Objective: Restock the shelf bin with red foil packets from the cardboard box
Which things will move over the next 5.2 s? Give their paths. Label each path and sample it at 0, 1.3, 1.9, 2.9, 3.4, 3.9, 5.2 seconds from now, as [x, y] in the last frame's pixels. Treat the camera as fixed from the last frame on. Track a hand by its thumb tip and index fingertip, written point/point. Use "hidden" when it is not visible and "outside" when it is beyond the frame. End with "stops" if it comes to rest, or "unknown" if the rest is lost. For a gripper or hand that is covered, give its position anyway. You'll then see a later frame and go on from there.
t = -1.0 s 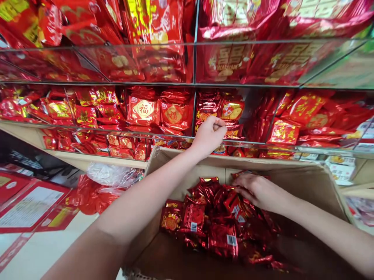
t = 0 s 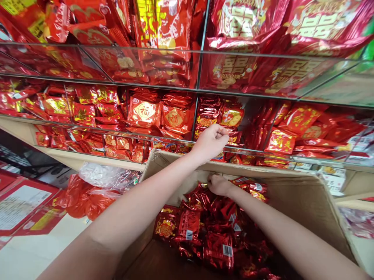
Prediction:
red and gold cracker packet: hidden [236, 142] [254, 125] hidden hidden hidden hidden
left hand: [227, 138]/[228, 135] [227, 124]/[225, 137] [230, 135]/[229, 138] [231, 142]/[232, 133] [231, 142]/[232, 141] [230, 141]/[230, 142] [235, 147]/[229, 149]
right hand: [209, 184]/[209, 185] [254, 122]/[248, 136] [256, 124]/[258, 121] [232, 120]/[229, 119] [244, 108]/[234, 119] [240, 109]/[236, 115] [289, 225]/[280, 228]

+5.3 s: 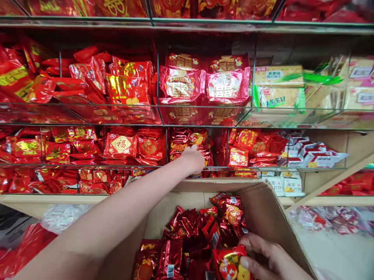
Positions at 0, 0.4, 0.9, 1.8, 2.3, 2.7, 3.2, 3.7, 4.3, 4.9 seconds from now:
red foil packet with cracker picture: [235, 259] [235, 279] stops
red foil packet with gold emblem: hidden hidden hidden [205, 204] [207, 202] [204, 192] [202, 152] [197, 158] [196, 158] [200, 161]
left hand: [202, 169]/[200, 170] [203, 166]/[200, 167] [202, 162]/[204, 162] [192, 187]/[195, 194] [203, 203]/[201, 187] [198, 199]/[193, 176] [169, 169]/[168, 160] [170, 176]/[175, 171] [174, 177]/[179, 176] [177, 178]/[181, 175]

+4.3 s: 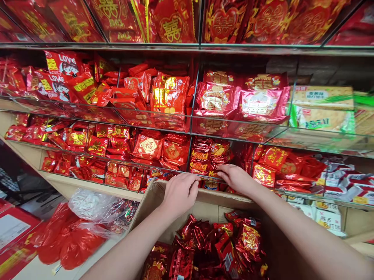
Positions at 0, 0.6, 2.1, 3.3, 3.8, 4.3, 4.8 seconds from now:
left hand: [196, 183]/[201, 183] [198, 185]/[202, 182] [208, 186]/[208, 196] [195, 173]/[193, 178] stops
right hand: [219, 173]/[215, 169] [249, 228]/[243, 229] [236, 189]/[231, 202] [231, 151]/[231, 150] [224, 153]/[226, 153] [224, 154]/[224, 159] [224, 167]/[222, 162]

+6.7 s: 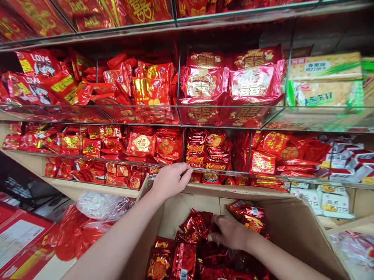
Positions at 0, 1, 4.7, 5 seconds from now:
left hand: [190, 170]/[190, 173] [222, 191]/[220, 184] unknown
right hand: [210, 239]/[213, 231] [221, 187]/[224, 198] unknown

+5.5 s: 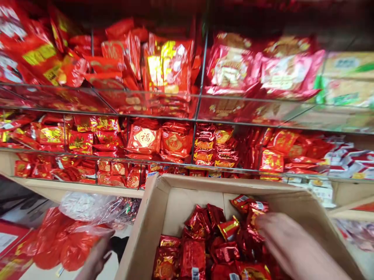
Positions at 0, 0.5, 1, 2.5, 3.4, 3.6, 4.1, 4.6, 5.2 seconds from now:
red and gold cracker packet: [229, 229] [229, 232] [249, 179] hidden hidden hidden hidden hidden hidden
red and gold cracker packet: hidden hidden hidden hidden hidden hidden [249, 188] [251, 175] [250, 168]
right hand: [253, 231]/[242, 223] [245, 230]/[236, 228] [279, 173]/[260, 164] [236, 146]/[234, 147] [254, 209]/[249, 204] [244, 206]/[241, 202] [263, 192]/[250, 187] [267, 167]/[261, 172] [261, 174]/[266, 165]

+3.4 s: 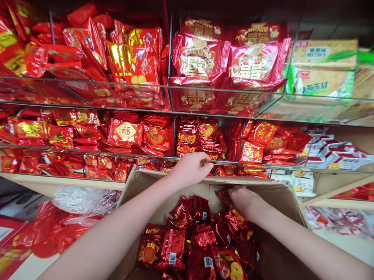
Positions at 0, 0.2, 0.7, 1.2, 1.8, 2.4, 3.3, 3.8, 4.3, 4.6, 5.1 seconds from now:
red and gold cracker packet: hidden hidden [218, 181] [222, 169] [221, 162] [238, 141] hidden hidden hidden hidden hidden
left hand: [212, 165]/[213, 164] [213, 165]/[213, 165] [207, 148]/[216, 161] [220, 169]/[221, 162] [219, 161]/[209, 157] [231, 155]/[233, 145] [225, 155]/[222, 142] [223, 154]/[217, 140] [220, 159]/[221, 142] [223, 155]/[223, 142] [226, 155]/[220, 141]
right hand: [232, 201]/[229, 197] [224, 199]/[223, 195] [229, 184]/[220, 180] [235, 161]/[232, 166] [230, 167]/[237, 159] [239, 141]/[240, 134] [222, 146]/[220, 144] unknown

